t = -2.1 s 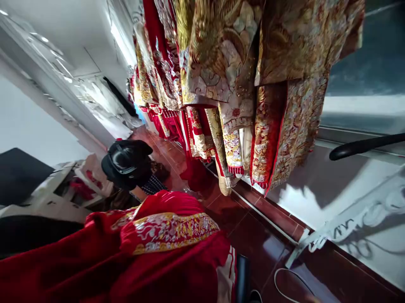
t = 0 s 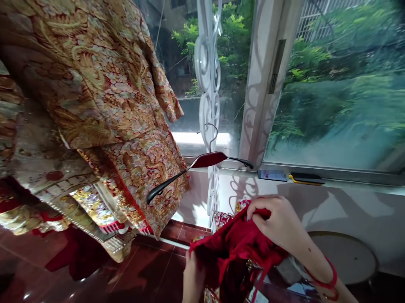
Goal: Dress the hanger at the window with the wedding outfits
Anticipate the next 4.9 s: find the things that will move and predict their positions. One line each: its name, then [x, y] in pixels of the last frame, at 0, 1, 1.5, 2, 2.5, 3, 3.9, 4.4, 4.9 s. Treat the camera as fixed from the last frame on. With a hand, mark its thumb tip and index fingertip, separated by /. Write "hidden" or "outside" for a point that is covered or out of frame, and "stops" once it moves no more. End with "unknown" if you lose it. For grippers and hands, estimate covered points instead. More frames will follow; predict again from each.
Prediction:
red embroidered wedding skirt: [237, 252] [218, 240] [216, 229] [224, 225] [216, 233] [220, 219] [220, 222] [204, 226] [209, 230]
left hand: [205, 269]/[205, 249] [147, 214]/[157, 205] [147, 191]/[160, 184] [185, 184]/[191, 176] [187, 177]/[190, 175] [184, 176]/[188, 172] [188, 175]/[190, 170] [171, 177]/[167, 176] [161, 180]/[163, 178]
right hand: [259, 216]/[249, 222] [255, 195]/[242, 193] [252, 164]/[239, 172] unknown

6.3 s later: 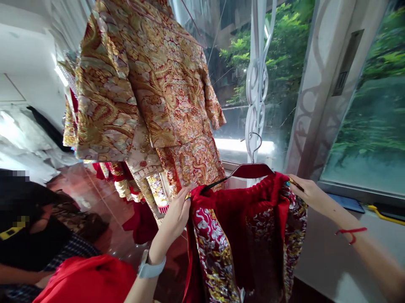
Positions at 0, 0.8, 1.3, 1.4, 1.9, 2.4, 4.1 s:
red embroidered wedding skirt: [244, 240] [252, 231] [250, 229] [251, 229] [260, 221] [250, 229] [248, 236]
dark red and black hanger: [252, 171] [254, 170] [248, 164] stops
left hand: [187, 198]/[196, 189] [231, 183]/[236, 176] [220, 175]/[222, 167] [217, 173]/[221, 169] [218, 173]/[221, 169] [221, 177]/[221, 171] [220, 207]/[222, 210]
right hand: [287, 183]/[279, 178] [289, 184]/[278, 179] [294, 178]/[283, 168] [291, 184]/[292, 168] [322, 171]/[303, 160] [291, 186]/[297, 170] [280, 173]/[282, 179]

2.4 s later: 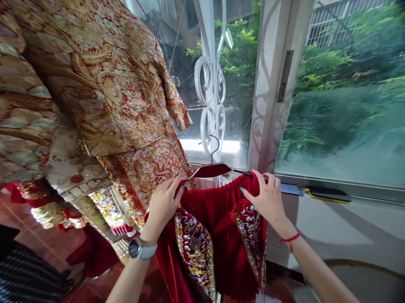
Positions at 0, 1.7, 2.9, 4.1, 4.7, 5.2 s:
red embroidered wedding skirt: [214, 240] [214, 246] [213, 249] [216, 248] [218, 245] [208, 247]
left hand: [182, 188]/[183, 180] [186, 219]/[189, 221] [171, 194]/[169, 200] unknown
right hand: [249, 187]/[253, 171] [240, 176]/[242, 181] [241, 178]/[241, 180] [256, 190]/[245, 173] [251, 165]/[241, 164] [259, 180]/[249, 181]

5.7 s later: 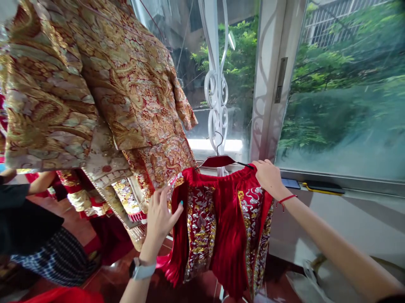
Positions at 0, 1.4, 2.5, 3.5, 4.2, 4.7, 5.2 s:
red embroidered wedding skirt: [218, 229] [215, 221] [218, 229] [212, 227] [212, 227] [214, 229] [216, 229]
left hand: [179, 199]/[172, 186] [213, 215]/[214, 211] [197, 289]/[196, 283] [223, 248]/[227, 243] [219, 251]/[224, 252] [215, 262]/[220, 250] [214, 262]/[218, 254]
right hand: [258, 169]/[252, 168] [223, 212]/[220, 208] [225, 233]/[223, 234] [229, 240]/[225, 243] [228, 235]/[225, 238] [220, 253]/[215, 249] [220, 256]/[218, 258]

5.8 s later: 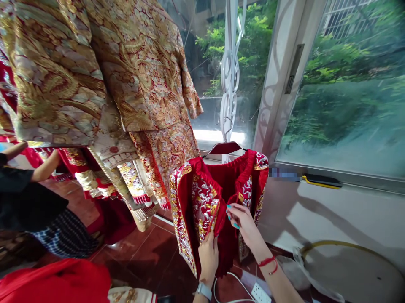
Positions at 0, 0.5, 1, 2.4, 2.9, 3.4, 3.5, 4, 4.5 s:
red embroidered wedding skirt: [218, 213] [218, 214] [220, 212] [223, 217] [229, 222] [228, 213] [229, 210] [228, 210] [230, 215]
left hand: [213, 239]/[216, 234] [217, 214]/[221, 210] [187, 192]/[189, 190] [186, 193]/[175, 174] [184, 164]/[185, 161] unknown
right hand: [225, 210]/[227, 214] [227, 198]/[229, 203] [256, 178]/[267, 169] [262, 164]/[259, 165] [262, 165]/[258, 159] stops

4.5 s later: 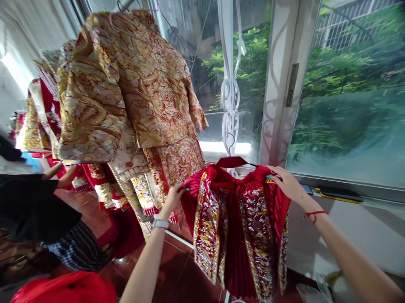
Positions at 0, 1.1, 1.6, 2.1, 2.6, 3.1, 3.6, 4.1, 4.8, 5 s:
red embroidered wedding skirt: [237, 229] [227, 227] [230, 225] [229, 224] [229, 225] [227, 224] [226, 220] [232, 218] [229, 224] [228, 222]
left hand: [188, 188]/[189, 186] [177, 180]/[177, 185] [189, 191]/[179, 185] [188, 179]/[192, 173] [210, 170]/[210, 161] [182, 179]/[185, 181] [190, 186]/[192, 180] [221, 210]/[219, 195] [216, 221]/[212, 206] [225, 226]/[225, 220]
right hand: [270, 175]/[263, 168] [269, 177]/[264, 171] [266, 177]/[262, 170] [268, 177]/[263, 170] [266, 180]/[259, 171] [267, 179]/[258, 171] [267, 177]/[265, 164] [283, 179]/[266, 172] [229, 214]/[229, 221] [232, 225]/[230, 235]

